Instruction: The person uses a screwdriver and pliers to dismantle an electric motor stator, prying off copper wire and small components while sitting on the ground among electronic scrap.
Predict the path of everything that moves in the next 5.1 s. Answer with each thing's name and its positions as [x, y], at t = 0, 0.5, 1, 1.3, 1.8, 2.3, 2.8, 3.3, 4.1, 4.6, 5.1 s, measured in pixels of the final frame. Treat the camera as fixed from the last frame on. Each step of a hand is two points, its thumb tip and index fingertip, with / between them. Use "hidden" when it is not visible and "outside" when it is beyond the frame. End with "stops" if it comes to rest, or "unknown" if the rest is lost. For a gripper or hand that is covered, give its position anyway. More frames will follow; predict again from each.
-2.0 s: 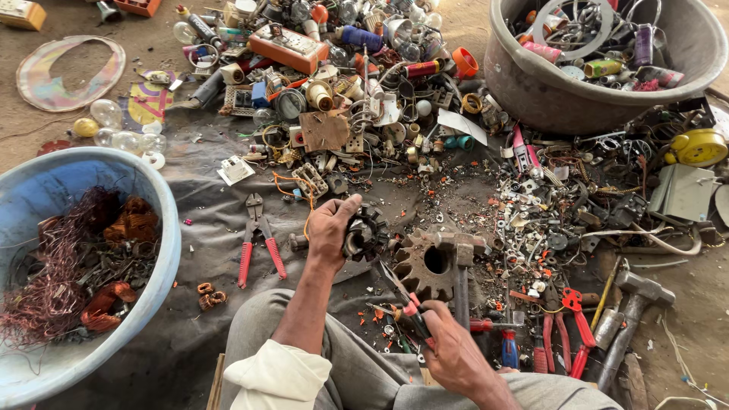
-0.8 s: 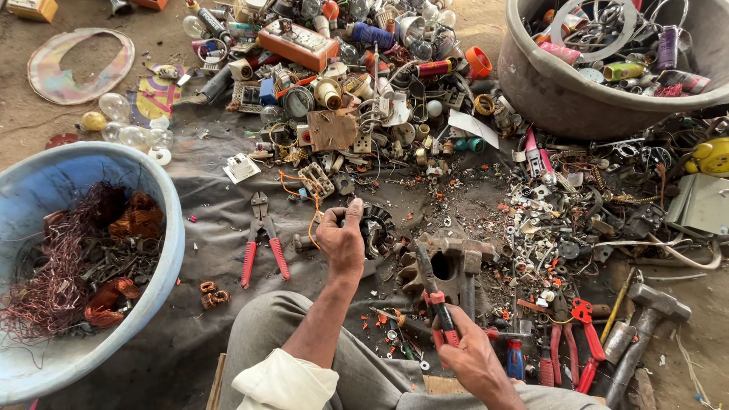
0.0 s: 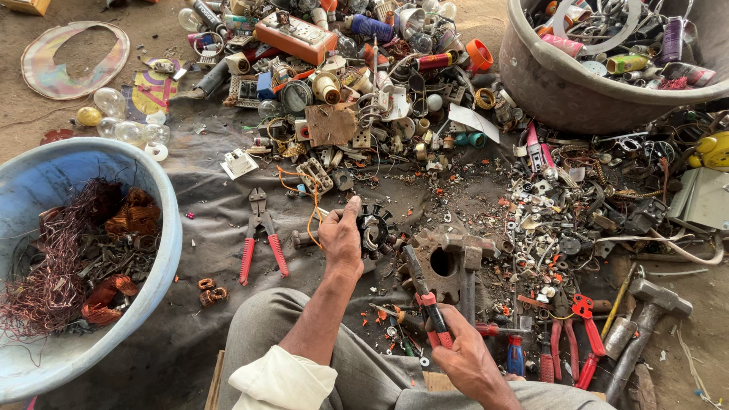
black motor stator: [372, 231] [373, 231] [372, 232] [372, 232] [371, 233] [371, 233] [385, 242] [399, 246] [393, 241] [391, 240] [386, 236]
pliers with red and black handles: [425, 298] [425, 299] [424, 300] [425, 301] [421, 303] [423, 305] [430, 308] [410, 318] [406, 320] stops
left hand: [353, 200]/[355, 216] [351, 199]/[355, 216] [350, 200]/[356, 213] [351, 201]/[355, 203] [350, 201]/[360, 204] [356, 201]/[371, 206] [342, 207]/[383, 224] [383, 224]/[415, 231] [381, 225]/[412, 225] [379, 223]/[411, 225] [368, 215]/[385, 217]
right hand: [438, 347]/[426, 310] [439, 348]/[427, 317] [439, 349]/[429, 321] [438, 348]/[428, 321] [436, 351]/[430, 324] [438, 355]/[424, 332] [439, 359]/[431, 340] [422, 364]/[415, 335] [423, 368]/[413, 342] stops

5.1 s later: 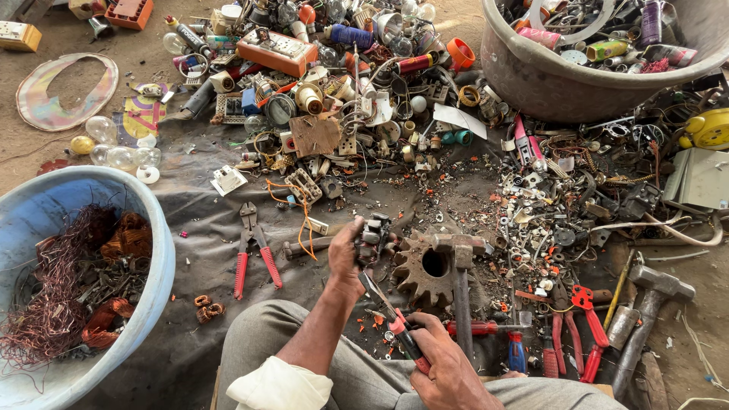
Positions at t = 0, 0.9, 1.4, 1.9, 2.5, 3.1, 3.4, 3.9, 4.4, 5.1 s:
black motor stator: [375, 240] [384, 237] [416, 273] [384, 245] [378, 235] [365, 228] [363, 222] [366, 227] [361, 234] [370, 239]
pliers with red and black handles: [396, 325] [424, 282] [449, 255] [498, 367] [561, 348] [412, 314] [403, 310] [400, 306] [393, 305] [398, 299]
left hand: [355, 220]/[373, 221] [373, 226]/[368, 234] [397, 244]/[402, 258] [368, 223]/[363, 235] [357, 214]/[366, 226] [340, 210]/[348, 217] [344, 218]/[352, 222] [343, 219]/[355, 225] [340, 220]/[352, 228] [349, 226]/[360, 238]
right hand: [417, 374]/[404, 343] [412, 317]/[420, 306] [431, 293]/[439, 274] [519, 325]/[532, 294] [549, 309]/[548, 275] [418, 354]/[413, 327] [415, 358]/[408, 347] [408, 354]/[400, 339] [399, 349]/[394, 338] [403, 345]/[395, 326]

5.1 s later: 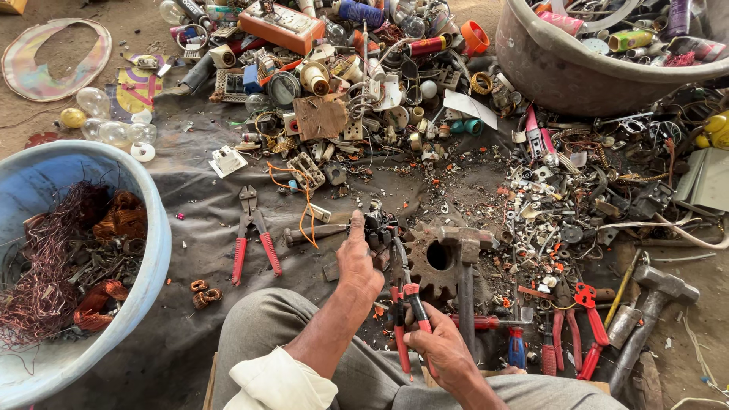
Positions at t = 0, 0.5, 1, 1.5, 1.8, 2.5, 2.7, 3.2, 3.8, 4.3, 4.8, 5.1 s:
black motor stator: [378, 229] [381, 235] [372, 221] [383, 214] [394, 215] [401, 223] [391, 219] [384, 222] [379, 225] [388, 232] stops
small screwdriver with dark green handle: [401, 340] [401, 340] [401, 340] [401, 340] [401, 340] hidden hidden hidden [436, 298] [415, 282] [418, 281] [420, 278]
left hand: [357, 214]/[368, 226] [358, 220]/[369, 229] [353, 208]/[356, 220] [376, 212]/[372, 209] [391, 222]/[385, 218] [400, 233]/[391, 224] [390, 223]/[382, 222] [376, 212]/[369, 212] [373, 222]/[365, 206] [381, 223]/[383, 196] [387, 226]/[388, 199] [386, 224]/[389, 199]
right hand: [409, 337]/[401, 317] [412, 336]/[402, 305] [418, 327]/[420, 322] [427, 324]/[430, 322] [420, 320]/[429, 310] [389, 329]/[390, 314] [403, 313]/[400, 299] [412, 328]/[417, 323] [436, 302]/[434, 279] [413, 290]/[413, 270] [416, 290]/[414, 268] [427, 290]/[417, 265]

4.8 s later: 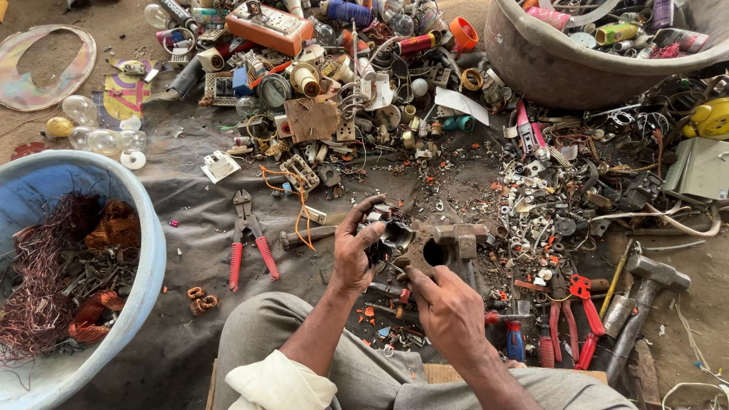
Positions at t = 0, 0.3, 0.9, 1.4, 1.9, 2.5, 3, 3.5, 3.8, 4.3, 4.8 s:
black motor stator: [386, 233] [387, 234] [388, 234] [386, 249] [390, 248] [390, 249] [392, 265] [393, 263] [386, 251] [381, 245] [383, 243]
small screwdriver with dark green handle: [413, 280] [415, 277] [419, 275] [441, 233] [407, 287] [405, 291] [405, 295] [403, 295] [397, 285] [393, 282] [407, 276]
left hand: [380, 227]/[381, 200] [380, 225]/[381, 199] [381, 225]/[383, 198] [373, 223]/[381, 211] [381, 229]/[403, 207] [383, 235]/[404, 210] [404, 254]/[415, 228] [403, 253]/[412, 228] [391, 234]/[393, 216] [380, 228]/[380, 211] [381, 226]/[386, 207]
right hand: [411, 289]/[409, 267] [422, 289]/[411, 264] [431, 287]/[415, 260] [447, 254]/[442, 237] [412, 299]/[407, 275] [411, 303]/[399, 275] [407, 304]/[401, 298] [411, 303]/[397, 283] [407, 306]/[395, 275] [406, 302]/[392, 270] [411, 293]/[409, 267]

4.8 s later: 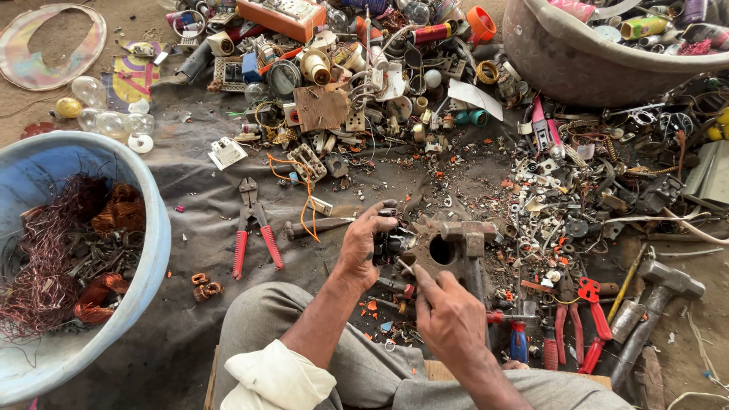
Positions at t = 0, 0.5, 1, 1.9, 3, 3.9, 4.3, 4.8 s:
black motor stator: [392, 239] [396, 241] [401, 245] [401, 242] [403, 246] [396, 243] [398, 247] [398, 259]
small screwdriver with dark green handle: [415, 273] [410, 286] [411, 288] [419, 290] [417, 288] [415, 284] [414, 284] [418, 294]
left hand: [390, 222]/[396, 202] [396, 227]/[404, 203] [407, 239]/[413, 212] [394, 230]/[409, 203] [402, 239]/[413, 214] [394, 225]/[401, 207] [404, 234]/[407, 210] [417, 241]/[410, 229]
right hand: [418, 291]/[417, 264] [410, 297]/[407, 272] [416, 300]/[407, 276] [423, 298]/[419, 275] [423, 300]/[412, 280] [422, 297]/[416, 274] [421, 300]/[415, 274] [421, 296]/[414, 286]

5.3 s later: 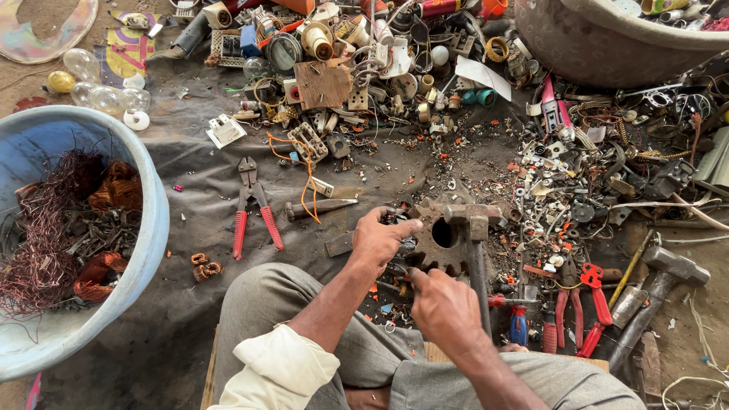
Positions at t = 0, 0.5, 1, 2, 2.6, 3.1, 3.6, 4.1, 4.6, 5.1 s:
black motor stator: [398, 236] [395, 235] [392, 229] [399, 233] [416, 226] [417, 227] [409, 231] [396, 216] [398, 218] [401, 224]
small screwdriver with dark green handle: [412, 277] [409, 270] [410, 271] [424, 253] [434, 254] [435, 254] [431, 255] [424, 253] stops
left hand: [420, 227]/[403, 216] [408, 215]/[394, 211] [405, 206]/[385, 202] [403, 202]/[375, 210] [409, 207]/[389, 205] [411, 209]/[395, 214] [400, 201]/[391, 217] [381, 190]/[380, 214] [387, 193]/[382, 215] [406, 204]/[392, 221]
right hand: [425, 287]/[417, 275] [416, 278]/[411, 258] [414, 283]/[413, 264] [403, 264]/[413, 244] [422, 250]/[423, 247] [423, 250]/[420, 246] [414, 255]/[411, 245] [422, 260]/[416, 245] [421, 255]/[420, 238] [423, 260]/[425, 246]

